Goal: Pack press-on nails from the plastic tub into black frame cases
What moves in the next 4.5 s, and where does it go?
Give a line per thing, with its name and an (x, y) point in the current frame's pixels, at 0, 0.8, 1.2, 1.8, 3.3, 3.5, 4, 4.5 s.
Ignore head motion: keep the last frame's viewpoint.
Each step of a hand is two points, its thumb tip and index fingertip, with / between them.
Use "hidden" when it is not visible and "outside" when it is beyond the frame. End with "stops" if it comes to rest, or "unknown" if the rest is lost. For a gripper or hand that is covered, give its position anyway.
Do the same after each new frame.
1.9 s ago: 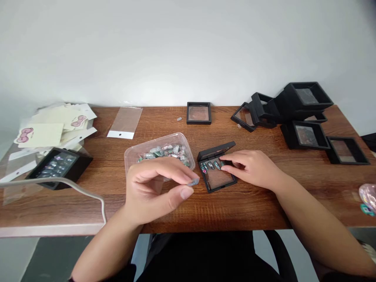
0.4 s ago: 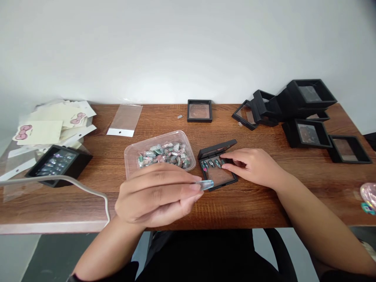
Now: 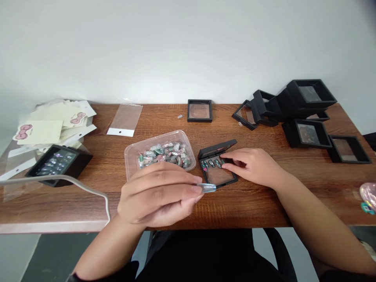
pale blue-grey press-on nail: (208, 188) (233, 201) (227, 190) hidden (211, 178) stops
left hand: (200, 191)/(198, 197) (229, 205)/(234, 207) (224, 197)/(227, 196) (228, 215)/(213, 214) (222, 210)/(217, 211) (223, 214)/(219, 215) (159, 157)/(155, 153) (158, 161)/(164, 148)
right hand: (225, 165)/(222, 158) (237, 201)/(226, 195) (227, 196)/(224, 193) (218, 183)/(221, 185) (218, 181)/(220, 181) (217, 183)/(216, 181) (218, 181)/(213, 176) (220, 179)/(216, 174)

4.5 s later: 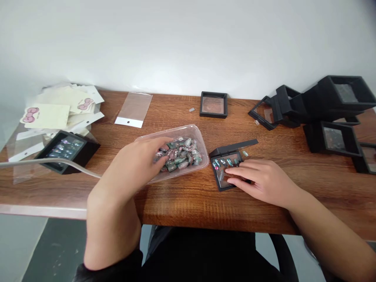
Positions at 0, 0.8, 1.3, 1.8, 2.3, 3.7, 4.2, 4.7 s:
left hand: (168, 155)/(174, 141) (179, 162)/(186, 155) (180, 154)/(179, 154) (170, 153)/(181, 148) (179, 162)/(184, 162) (178, 160)/(176, 165) (178, 153)/(182, 147) (175, 156)/(188, 152)

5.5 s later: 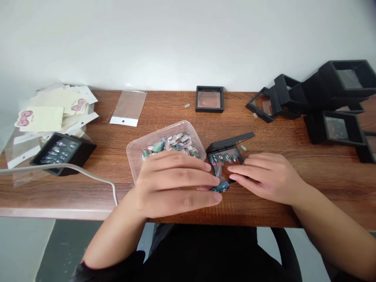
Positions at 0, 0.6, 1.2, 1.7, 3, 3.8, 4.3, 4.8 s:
dark teal glossy press-on nail: (220, 187) (239, 206) (238, 175) (230, 167) (222, 171) (221, 172) stops
left hand: (213, 192)/(216, 206) (238, 215)/(234, 215) (222, 187)/(225, 182) (219, 194)/(219, 173) (217, 188)/(222, 183) (222, 192)/(225, 178) (159, 156)/(163, 150) (159, 157)/(171, 142)
right hand: (235, 175)/(232, 172) (243, 220)/(232, 192) (239, 179)/(240, 175) (233, 171)/(240, 174) (231, 172)/(234, 174) (229, 176)/(224, 170) (231, 172)/(228, 167) (232, 174)/(228, 169)

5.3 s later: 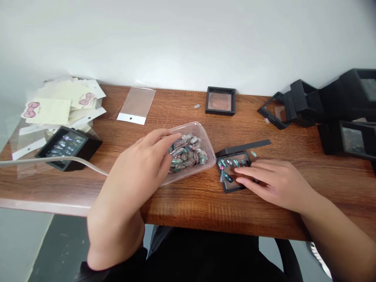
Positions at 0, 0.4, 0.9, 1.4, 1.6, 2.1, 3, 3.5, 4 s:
left hand: (168, 152)/(178, 136) (179, 159)/(179, 137) (169, 154)/(174, 139) (165, 147)/(169, 135) (166, 146)/(172, 125) (176, 156)/(190, 125) (177, 158)/(174, 154) (177, 156)/(173, 155) (183, 154)/(183, 143)

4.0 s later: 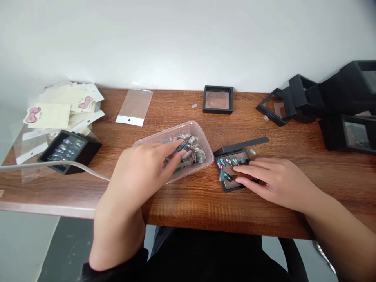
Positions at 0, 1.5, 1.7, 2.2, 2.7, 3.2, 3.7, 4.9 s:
dark teal glossy press-on nail: (181, 146) (247, 192) (260, 202) (244, 190) hidden hidden hidden hidden
left hand: (180, 154)/(181, 143) (251, 208)/(238, 228) (249, 208)/(241, 230) (242, 201)/(242, 203) (228, 200)/(232, 197) (221, 190)/(226, 180) (219, 189)/(228, 181) (210, 183)/(209, 181)
right hand: (241, 178)/(236, 172) (245, 196)/(244, 184) (245, 199)/(242, 191) (254, 193)/(241, 186) (250, 176)/(247, 179) (244, 179)/(245, 184) (239, 180)/(235, 173) (231, 171)/(240, 178)

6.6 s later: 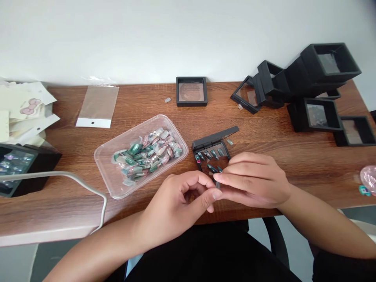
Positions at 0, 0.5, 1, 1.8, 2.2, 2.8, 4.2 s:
pale blue-grey press-on nail: (218, 185) (217, 181) hidden hidden (206, 172) stops
dark teal glossy press-on nail: (220, 169) hidden hidden hidden hidden (222, 172) (214, 165)
left hand: (219, 194)/(214, 200) (218, 193)/(212, 198) (228, 219)/(198, 220) (218, 206)/(205, 203) (216, 205)/(200, 206) (214, 200)/(200, 203) (149, 160)/(148, 153)
right hand: (216, 189)/(216, 181) (216, 189)/(214, 179) (214, 181)/(203, 172) (216, 180)/(205, 170) (219, 171)/(211, 167) (227, 176)/(224, 171) (224, 164)/(221, 162)

